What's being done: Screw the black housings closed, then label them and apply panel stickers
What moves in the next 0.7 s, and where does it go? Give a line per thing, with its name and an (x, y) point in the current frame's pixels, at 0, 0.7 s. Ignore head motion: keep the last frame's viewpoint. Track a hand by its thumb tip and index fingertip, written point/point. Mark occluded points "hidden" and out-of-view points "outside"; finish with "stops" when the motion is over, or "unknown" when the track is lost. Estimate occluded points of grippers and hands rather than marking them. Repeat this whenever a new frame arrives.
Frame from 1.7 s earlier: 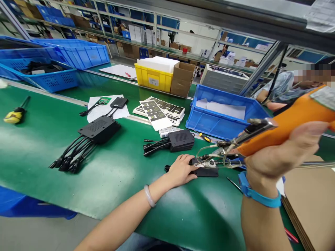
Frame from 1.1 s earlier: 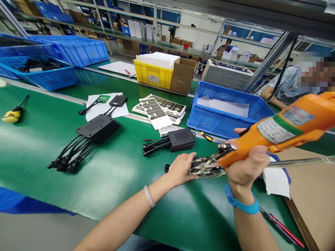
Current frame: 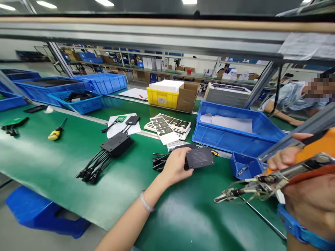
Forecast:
orange electric screwdriver: (253, 129) (257, 111)
black housing with cables: (199, 158) (194, 165)
left hand: (190, 170)/(192, 152) (187, 179)/(191, 156)

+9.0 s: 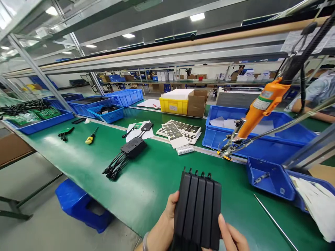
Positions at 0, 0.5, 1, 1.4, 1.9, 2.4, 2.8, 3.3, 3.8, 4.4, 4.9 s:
black housing with cables: (183, 206) (189, 189) (187, 196) (193, 192) (182, 185) (164, 175) (156, 174) (162, 184) (160, 181) stops
black housing with cables: (192, 208) (196, 190) (194, 202) (204, 193) (195, 191) (176, 186) stops
black housing with cables: (200, 209) (202, 191) (200, 205) (208, 194) (204, 196) (197, 194) (190, 192) (196, 191) stops
black housing with cables: (208, 211) (206, 193) (205, 207) (211, 196) (214, 201) (212, 201) (211, 202) (212, 200) (214, 193) stops
black housing with cables: (216, 213) (215, 195) (214, 209) (217, 197) (236, 209) (237, 205) (236, 211) (235, 206) (238, 200) stops
rolled white label strip: (185, 150) (185, 150) (185, 150) (185, 150) (185, 150) (185, 150) (185, 150) (185, 150) (185, 150) (202, 171) (203, 185)
left hand: (181, 193)/(198, 206) (188, 182)/(210, 200) (187, 189)/(206, 192) (192, 186)/(200, 188) (185, 181)/(184, 181) (166, 172)/(166, 170) (159, 176)/(159, 160) (168, 205)/(166, 171) (176, 155)/(178, 154) (195, 175)/(197, 169) (202, 183)/(205, 183)

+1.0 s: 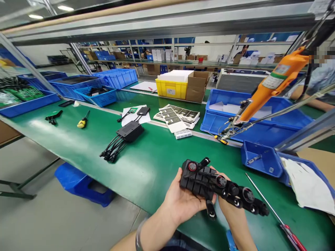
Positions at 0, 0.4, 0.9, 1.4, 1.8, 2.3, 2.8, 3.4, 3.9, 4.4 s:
black housing with cables: (185, 176) (191, 172) (180, 166) (162, 157) (155, 157) (161, 165) (159, 163) stops
black housing with cables: (192, 180) (201, 173) (192, 171) (174, 168) stops
black housing with cables: (198, 183) (205, 173) (201, 175) (194, 174) (188, 172) (193, 172) stops
black housing with cables: (204, 184) (209, 174) (212, 179) (210, 179) (208, 181) (209, 179) (211, 173) stops
black housing with cables: (210, 185) (213, 175) (228, 185) (230, 182) (229, 187) (229, 183) (232, 179) stops
rolled white label strip: (183, 135) (183, 135) (183, 135) (183, 135) (183, 135) (183, 135) (183, 135) (199, 154) (201, 166) (202, 182)
left hand: (185, 169)/(203, 172) (190, 167)/(197, 168) (183, 162)/(182, 162) (164, 155)/(164, 153) (158, 158)/(158, 143) (167, 183)/(164, 154) (175, 138)/(176, 138) (193, 157)/(195, 152) (200, 163)/(203, 164) (199, 179)/(202, 178)

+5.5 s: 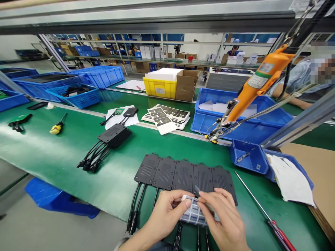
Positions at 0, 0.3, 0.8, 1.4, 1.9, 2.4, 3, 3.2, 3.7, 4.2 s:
rolled white label strip: (194, 210) (196, 212) (195, 214) (174, 143) stops
small barcode sticker: hidden hidden hidden (207, 182) (207, 184) (207, 184) (220, 185) (225, 185) (227, 199) (228, 198)
small barcode sticker: (197, 189) (200, 183) (196, 183) (209, 171) (208, 174) (207, 175) (215, 176) (227, 175) (228, 187) (230, 188)
left hand: (193, 200)/(195, 201) (193, 196)/(189, 208) (199, 222)/(202, 205) (186, 184)/(191, 171) (203, 223)/(200, 197) (208, 237)/(202, 196) (208, 231)/(205, 197) (209, 229)/(205, 194) (220, 224)/(222, 199) (222, 233)/(223, 199)
right hand: (204, 203)/(200, 196) (202, 206)/(201, 191) (201, 205)/(199, 191) (208, 186)/(211, 174) (206, 189)/(210, 177) (207, 189)/(210, 178) (214, 186)/(219, 173) (228, 187)/(230, 180) (228, 194)/(231, 191) (229, 195)/(232, 191)

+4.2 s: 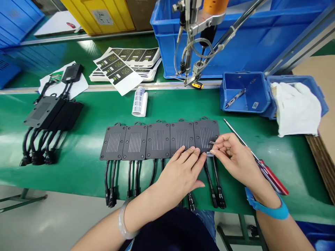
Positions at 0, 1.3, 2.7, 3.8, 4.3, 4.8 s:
rolled white label strip: (140, 102) (140, 102) (140, 102) (145, 106) (146, 116) (146, 117)
small barcode sticker: (213, 143) (186, 147) (157, 157) stops
left hand: (204, 184)/(205, 155) (148, 171)/(148, 157) (163, 184)/(158, 159) (134, 108)/(139, 105) (139, 120)/(142, 114) (138, 118)/(142, 115)
right hand: (212, 150)/(216, 144) (190, 149)/(193, 147) (162, 152)/(162, 152) (153, 115)/(150, 108) (150, 112)/(147, 108) (150, 117)/(151, 118)

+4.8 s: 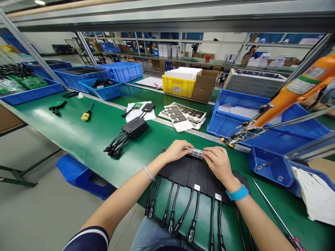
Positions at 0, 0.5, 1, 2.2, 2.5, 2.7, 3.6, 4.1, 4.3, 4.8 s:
rolled white label strip: (196, 153) (197, 152) (196, 152) (189, 150) stops
small barcode sticker: hidden hidden hidden (182, 171) (182, 171) (182, 170) (162, 172) stops
left hand: (192, 151)/(195, 151) (193, 153)/(195, 152) (193, 150)/(194, 149) (178, 206)/(175, 182) (180, 210)/(177, 183) (181, 210)/(177, 183) (157, 185)/(157, 171) (157, 194)/(156, 172) (157, 196)/(157, 173) (159, 196)/(159, 174)
right hand: (203, 154)/(202, 155) (201, 152)/(201, 147) (200, 154)/(197, 151) (179, 177)/(185, 172) (179, 176)/(185, 172) (180, 176)/(185, 172) (163, 168)/(164, 172) stops

